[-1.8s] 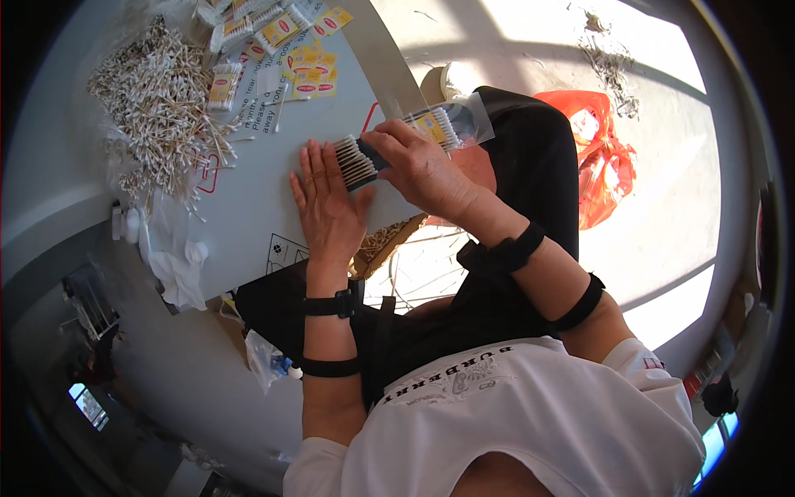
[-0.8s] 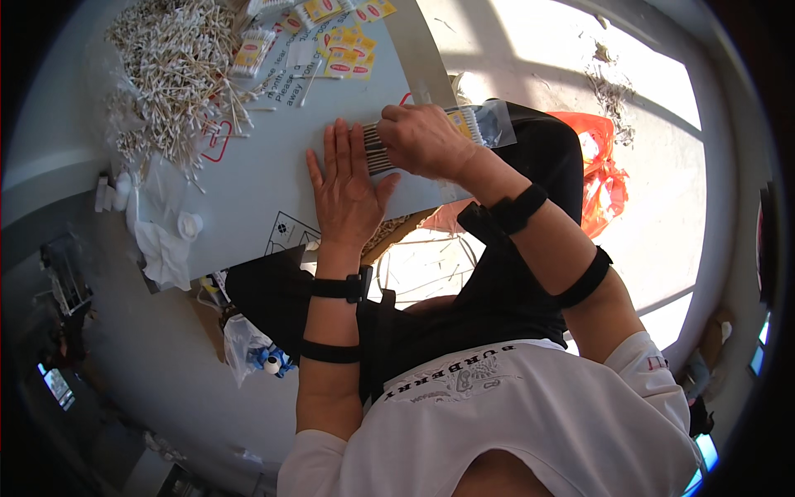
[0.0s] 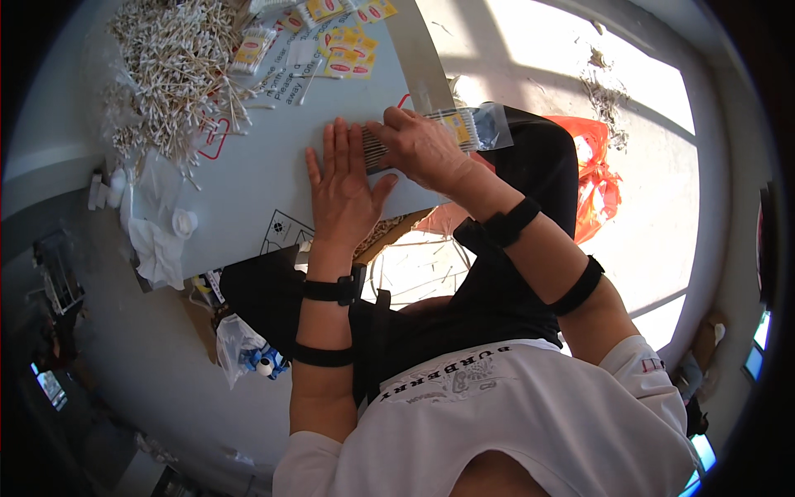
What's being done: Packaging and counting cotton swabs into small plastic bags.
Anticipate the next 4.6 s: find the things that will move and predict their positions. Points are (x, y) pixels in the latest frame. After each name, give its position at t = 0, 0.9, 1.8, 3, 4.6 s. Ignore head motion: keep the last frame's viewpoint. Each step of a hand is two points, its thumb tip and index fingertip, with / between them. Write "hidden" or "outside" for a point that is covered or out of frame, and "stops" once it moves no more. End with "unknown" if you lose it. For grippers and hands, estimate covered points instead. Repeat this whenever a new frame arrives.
small clear plastic bag with yellow label: (472, 129) (448, 131) stops
row of cotton swabs: (374, 148) hidden (418, 139) hidden hidden
right hand: (385, 161)/(369, 125) (462, 93)/(472, 111) (453, 97)/(469, 122) (468, 105)/(459, 110) (470, 102)/(458, 114)

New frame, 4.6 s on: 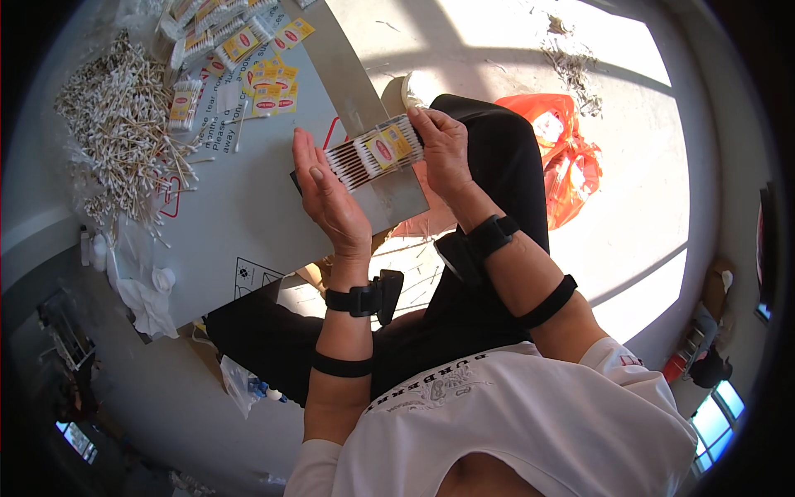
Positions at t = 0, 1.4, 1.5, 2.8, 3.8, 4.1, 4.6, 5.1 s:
right hand: (410, 107)/(400, 122) (407, 158)/(385, 124) (405, 160)/(383, 125) (408, 112)/(397, 125) (413, 114)/(398, 123) (411, 114)/(396, 127) stops

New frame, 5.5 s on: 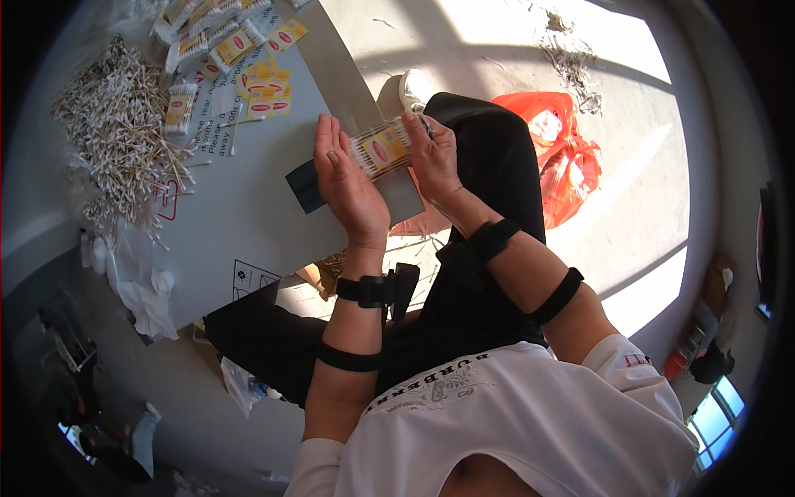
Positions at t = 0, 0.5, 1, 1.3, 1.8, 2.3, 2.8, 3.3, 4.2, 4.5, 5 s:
row of cotton swabs: (374, 150) (379, 150) (378, 150) (379, 148) (379, 148) (379, 148) (381, 149) (380, 149) (387, 145) (397, 145) (402, 140)
left hand: (325, 151)/(322, 116) (336, 147)/(328, 114) (346, 145)/(329, 114) (349, 142)/(332, 113) unknown
right hand: (403, 114)/(391, 131) (412, 110)/(399, 130) (392, 128)/(388, 130) (390, 134)/(388, 133) (397, 125)/(390, 132) (401, 145)/(416, 159) (398, 129)/(401, 126) (415, 110)/(400, 121) (400, 137)/(397, 136) (446, 117)/(458, 108) (269, 137)/(258, 113)

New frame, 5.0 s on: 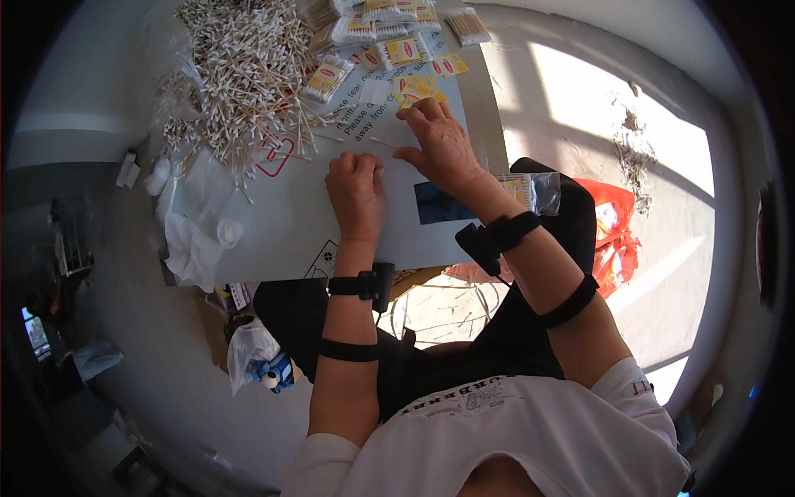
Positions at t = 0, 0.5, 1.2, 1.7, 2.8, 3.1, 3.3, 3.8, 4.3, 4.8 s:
row of cotton swabs: hidden hidden (392, 198) (394, 186) stops
left hand: (378, 171)/(376, 166) (303, 153)/(291, 151) (332, 173)/(324, 150) (383, 190)/(378, 182) (378, 190)/(373, 163) (383, 189)/(375, 161) (383, 189)/(373, 161) (380, 183)/(369, 150) (392, 209)/(384, 177) (402, 188)/(371, 149)
right hand: (400, 145)/(400, 120) (379, 208)/(382, 188) (380, 147)/(382, 146) (369, 150)/(374, 143) (392, 152)/(396, 150) (381, 142)/(380, 133) (381, 142)/(385, 138) (392, 135)/(396, 134) (390, 142)/(394, 138) (385, 143)/(391, 138)

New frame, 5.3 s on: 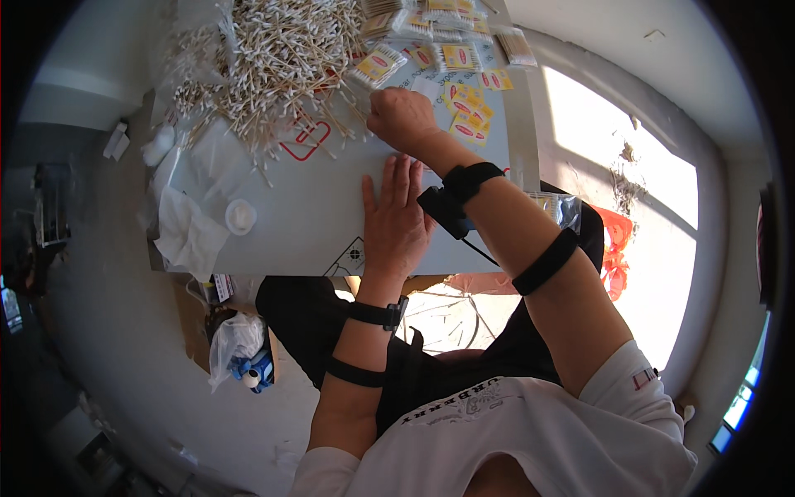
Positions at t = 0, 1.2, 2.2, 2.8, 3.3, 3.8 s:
row of cotton swabs: hidden (426, 185) (424, 182) (408, 179) (400, 184) (406, 178)
left hand: (425, 207)/(415, 161) (438, 206)/(407, 161) (435, 206)/(405, 161) (425, 204)/(376, 160) (413, 194)/(376, 160) (411, 195)/(380, 161)
right hand: (373, 119)/(381, 114) (397, 148)/(402, 145) (422, 133)/(427, 127) (372, 129)/(373, 126) (350, 131)/(358, 125) (388, 121)/(393, 113)

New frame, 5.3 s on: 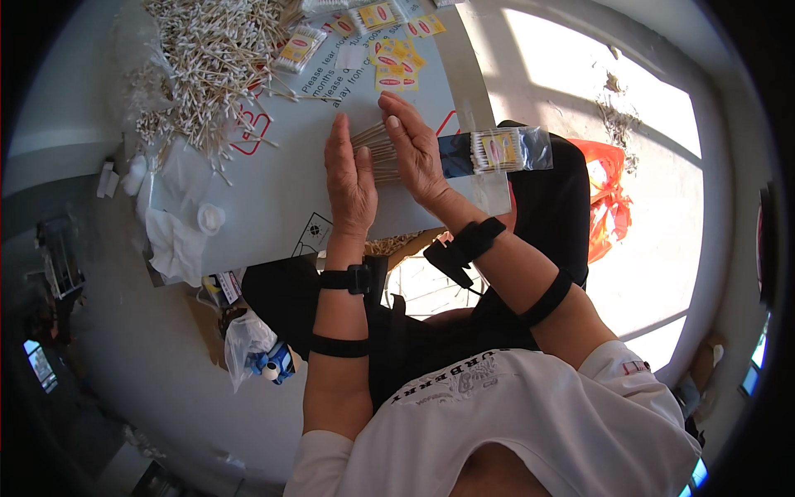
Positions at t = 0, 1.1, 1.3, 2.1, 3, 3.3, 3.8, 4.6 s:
left hand: (371, 149)/(344, 115) (360, 151)/(327, 115) (397, 192)/(366, 132) (409, 188)/(369, 140) (411, 189)/(368, 140) unknown
right hand: (394, 117)/(385, 99) (404, 124)/(399, 104) (408, 160)/(409, 125) (412, 176)/(410, 167) (411, 167)/(409, 162) (408, 158)/(406, 151) (407, 152)/(405, 146) (404, 143)/(402, 138)

